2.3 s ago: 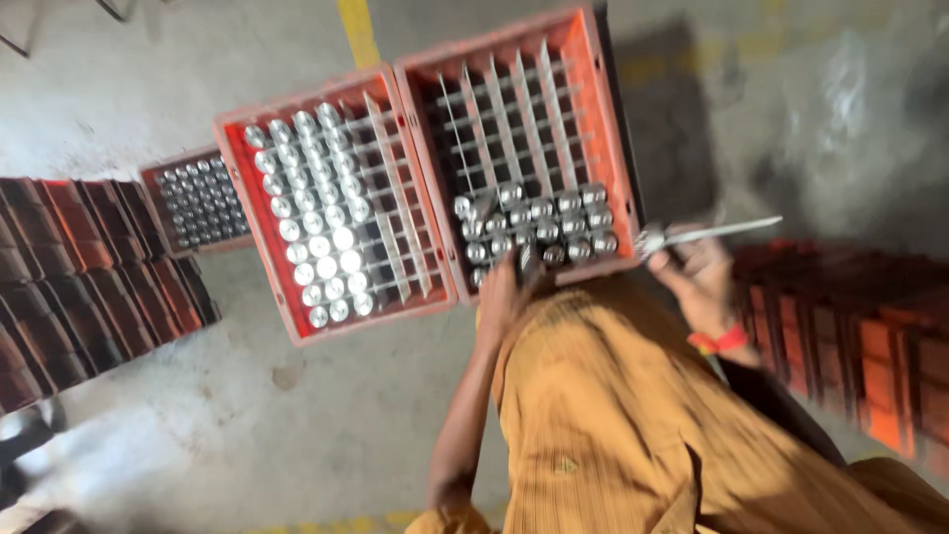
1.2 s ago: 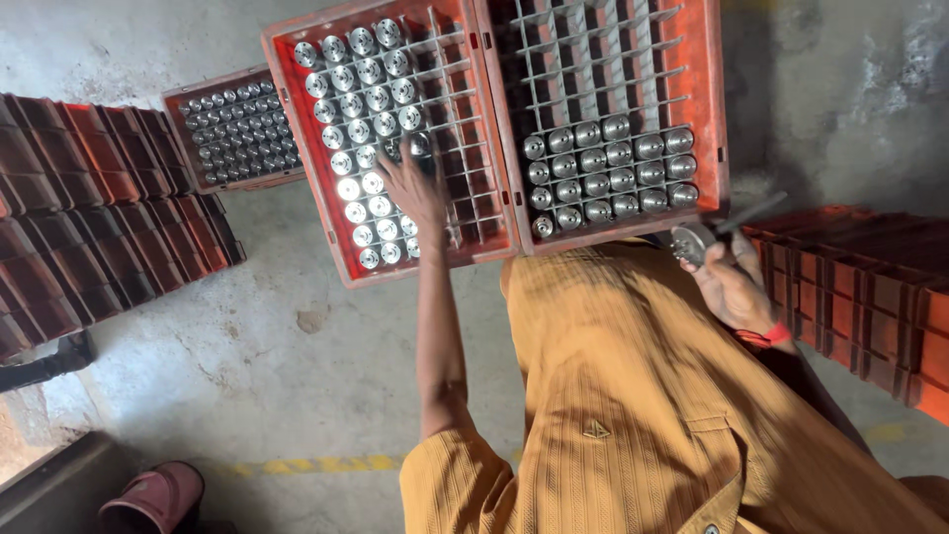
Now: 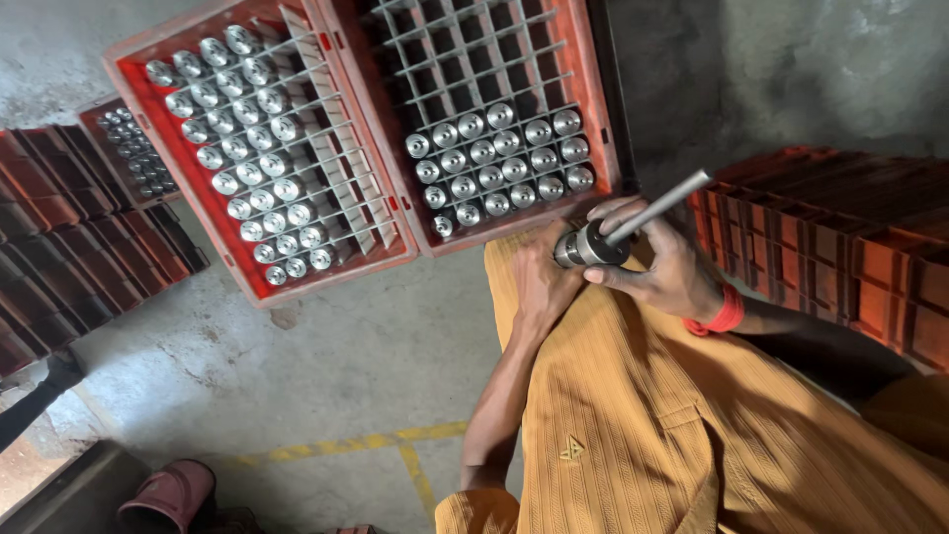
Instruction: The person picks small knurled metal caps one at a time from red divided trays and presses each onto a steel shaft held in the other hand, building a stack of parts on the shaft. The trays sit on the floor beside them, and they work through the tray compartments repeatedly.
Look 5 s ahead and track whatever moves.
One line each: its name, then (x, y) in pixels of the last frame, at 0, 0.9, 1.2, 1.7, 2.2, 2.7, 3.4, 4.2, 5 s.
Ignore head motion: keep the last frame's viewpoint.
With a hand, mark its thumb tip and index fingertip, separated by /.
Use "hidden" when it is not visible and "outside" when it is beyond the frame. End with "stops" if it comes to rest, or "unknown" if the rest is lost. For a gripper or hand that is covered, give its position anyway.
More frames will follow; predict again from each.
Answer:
steel pin gauge with long shaft: (626, 227) (634, 248) (607, 242) (548, 254) (651, 234) (707, 212) (608, 219) (585, 228) (731, 201)
shiny steel cylinder: (571, 251) (581, 254) (563, 266) (509, 267) (541, 251) (506, 139) (525, 104) stops
shiny steel cylinder: (285, 128) (285, 128) (285, 128) (285, 128) (285, 128) (285, 128) (276, 130) (535, 261) (643, 242)
left hand: (590, 251)/(574, 233) (603, 267)/(597, 230) (592, 280)/(588, 248) (539, 281)/(529, 239) (558, 262)/(540, 220) (503, 139)/(502, 124) (305, 125)/(262, 112) (557, 269)/(542, 237) (659, 264)/(634, 228)
right hand: (588, 278)/(605, 233) (584, 292)/(602, 245) (575, 315)/(579, 243) (552, 308)/(545, 232) (593, 270)/(599, 218) (644, 241)/(661, 189) (585, 238)/(575, 210) (554, 283)/(546, 221) (748, 183)/(712, 204)

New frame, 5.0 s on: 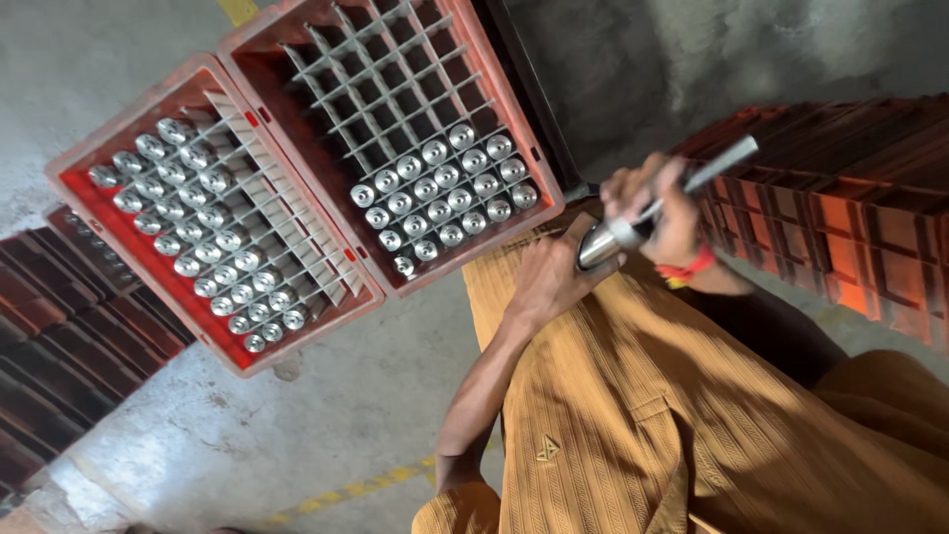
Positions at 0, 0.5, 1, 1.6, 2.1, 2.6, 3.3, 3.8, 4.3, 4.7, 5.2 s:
steel pin gauge with long shaft: (663, 199) (669, 202) (600, 248) (550, 261) (556, 240) (578, 224) (616, 316) (641, 265) (565, 291) (558, 245) (574, 250)
shiny steel cylinder: (598, 246) (474, 137) (482, 120) stops
shiny steel cylinder: (215, 179) (215, 179) (215, 179) (211, 181) (402, 267) (539, 256) (443, 218) (381, 193) (344, 171) stops
shiny steel cylinder: (196, 156) (196, 156) (196, 156) (196, 156) (196, 156) (196, 156) (196, 156) (196, 156) (196, 156) (196, 156) (164, 195)
left hand: (615, 266)/(586, 234) (478, 163)/(461, 120) (332, 222)/(319, 211) (241, 173)/(188, 172) (433, 258)/(426, 256) (569, 260)/(548, 240) (589, 316)/(572, 302) (407, 198)/(379, 174) (343, 185)/(347, 167) (230, 160)/(174, 149) (199, 183)/(147, 176)
right hand: (673, 180)/(647, 204) (700, 170)/(668, 180) (616, 218)/(595, 232) (557, 221)/(544, 240) (554, 200)/(545, 220) (579, 190)/(564, 215) (580, 359)/(557, 328) (638, 239)/(603, 266) (556, 267)/(532, 292) (563, 218)/(530, 243) (554, 274)/(541, 249)

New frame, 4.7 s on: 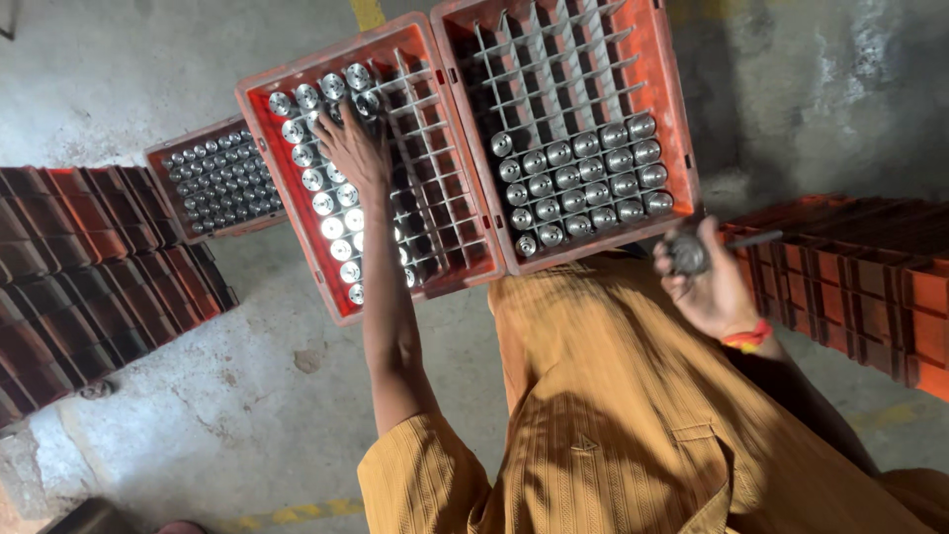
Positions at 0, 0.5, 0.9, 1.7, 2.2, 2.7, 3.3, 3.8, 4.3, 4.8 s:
steel pin gauge with long shaft: (709, 249) (721, 258) (691, 224) (736, 314) (803, 265) (731, 282) (710, 274) (699, 254) (703, 217) (768, 210)
shiny steel cylinder: (366, 104) (349, 124) (537, 232) (675, 305) (598, 241) (532, 134) stops
shiny steel cylinder: (357, 76) (357, 76) (357, 76) (357, 76) (357, 76) (357, 76) (354, 77) (437, 238) (615, 251) (675, 243)
left hand: (390, 117)/(349, 95) (381, 121)/(340, 104) (572, 224)/(559, 228) (701, 318)/(700, 284) (621, 253)/(607, 217) (500, 149)/(496, 131) (375, 65)/(330, 48) (448, 230)/(438, 225) (618, 256)/(605, 243) (692, 248)/(674, 226)
right hand: (719, 224)/(679, 243) (698, 278)/(680, 254) (666, 265)/(657, 234) (749, 362)/(705, 266) (739, 302)/(751, 239) (682, 306)/(694, 254) (669, 297)/(681, 256) (666, 279)/(671, 245) (687, 265)/(667, 220) (736, 256)/(723, 208)

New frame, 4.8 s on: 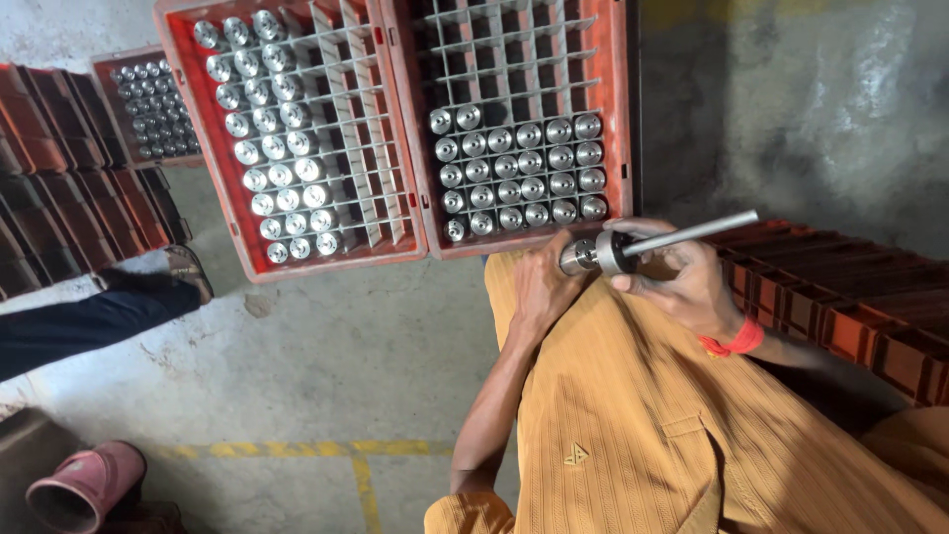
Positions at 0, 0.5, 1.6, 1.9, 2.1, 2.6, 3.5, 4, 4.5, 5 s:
steel pin gauge with long shaft: (652, 242) (612, 278) (590, 268) (589, 246) (593, 248) (609, 246) (637, 283) (776, 219) (636, 258) (570, 223)
shiny steel cylinder: (578, 257) (564, 280) (490, 114) stops
shiny steel cylinder: (326, 243) (326, 243) (326, 243) (322, 242) (322, 245) (413, 237) (580, 285) (520, 136) (519, 109) (519, 109)
left hand: (594, 265)/(582, 240) (583, 294)/(581, 251) (339, 240)/(333, 219) (345, 233)/(321, 226) (345, 234)/(318, 228) (438, 240)/(431, 245) (592, 301)/(593, 270) (540, 149)/(521, 107) (378, 211)/(359, 191) (341, 232)/(304, 204)
right hand: (614, 283)/(614, 232) (583, 319)/(585, 270) (552, 294)/(565, 249) (551, 278)/(562, 231) (558, 283)/(569, 234) (575, 283)/(583, 235) (628, 334)/(616, 275) (716, 239)/(741, 188) (598, 284)/(606, 239) (545, 258)/(544, 211)

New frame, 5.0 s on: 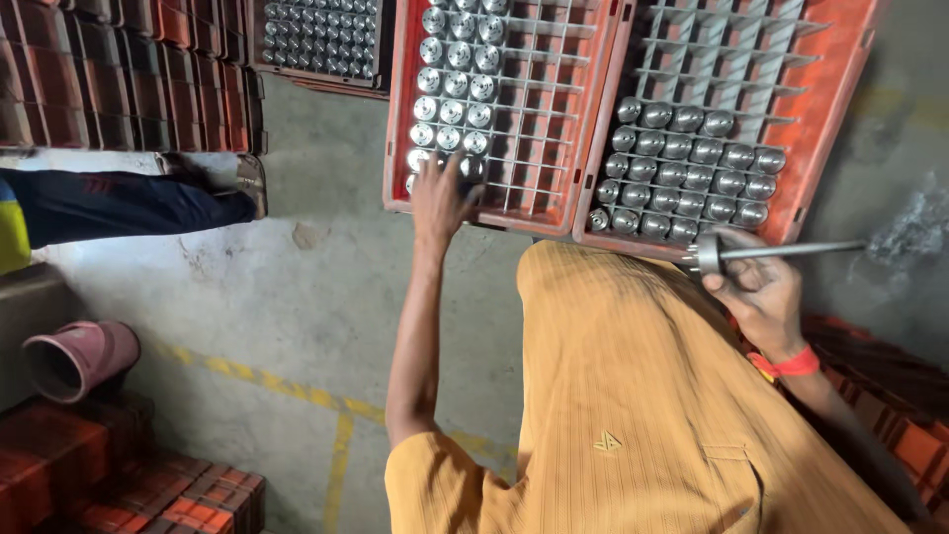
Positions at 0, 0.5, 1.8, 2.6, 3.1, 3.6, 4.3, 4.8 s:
steel pin gauge with long shaft: (749, 252) (751, 279) (794, 349) (695, 318) (636, 274) (646, 247) outside (865, 312)
shiny steel cylinder: (472, 168) (470, 173) (751, 323) hidden hidden hidden (691, 204) (742, 132)
left hand: (473, 191)/(453, 151) (474, 179)/(453, 165) (736, 350)/(765, 326) (718, 331)/(704, 311) (669, 278)/(654, 263) (663, 263)/(662, 242) (719, 231)/(707, 181) (676, 157)/(693, 133)
right hand: (707, 279)/(720, 232) (716, 301)/(724, 265) (794, 398)/(824, 313) (767, 384)/(801, 276) (722, 354)/(760, 245) (715, 337)/(747, 231) (902, 330)/(910, 273) (806, 324)/(827, 282)

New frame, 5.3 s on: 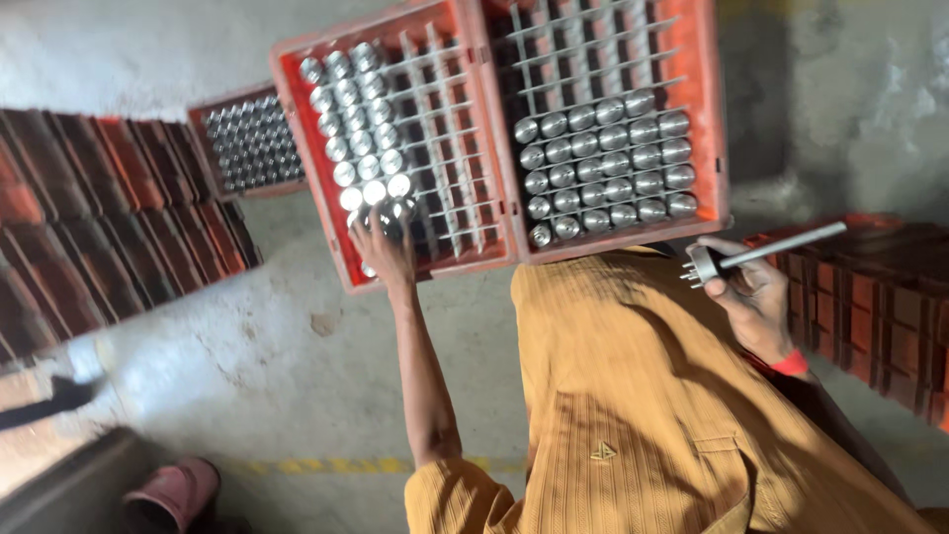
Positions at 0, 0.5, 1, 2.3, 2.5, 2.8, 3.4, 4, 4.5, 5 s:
steel pin gauge with long shaft: (741, 257) (688, 240) (709, 233) (902, 165) (900, 183) (814, 212) (673, 210) (682, 215) (780, 235) (795, 265)
shiny steel cylinder: (400, 212) (395, 228) (607, 267) (653, 163) (668, 102) (678, 94) stops
shiny steel cylinder: (399, 185) (399, 185) (399, 185) (399, 185) (399, 185) (399, 185) (404, 187) (590, 257) (702, 252) (717, 264)
left hand: (408, 214)/(382, 201) (417, 233)/(386, 223) (633, 270)/(616, 259) (679, 182)/(652, 142) (656, 140)/(662, 86) (544, 179)/(537, 158) (420, 188)/(391, 173) (613, 256)/(593, 239) (713, 266)/(707, 232) (714, 282)/(726, 242)
right hand: (706, 285)/(709, 242) (659, 273)/(656, 230) (684, 267)/(674, 228) (846, 180)/(856, 145) (855, 192)/(865, 160) (820, 218)/(801, 206) (682, 238)/(665, 222) (661, 253)/(651, 214) (734, 277)/(736, 216) (754, 313)/(760, 222)

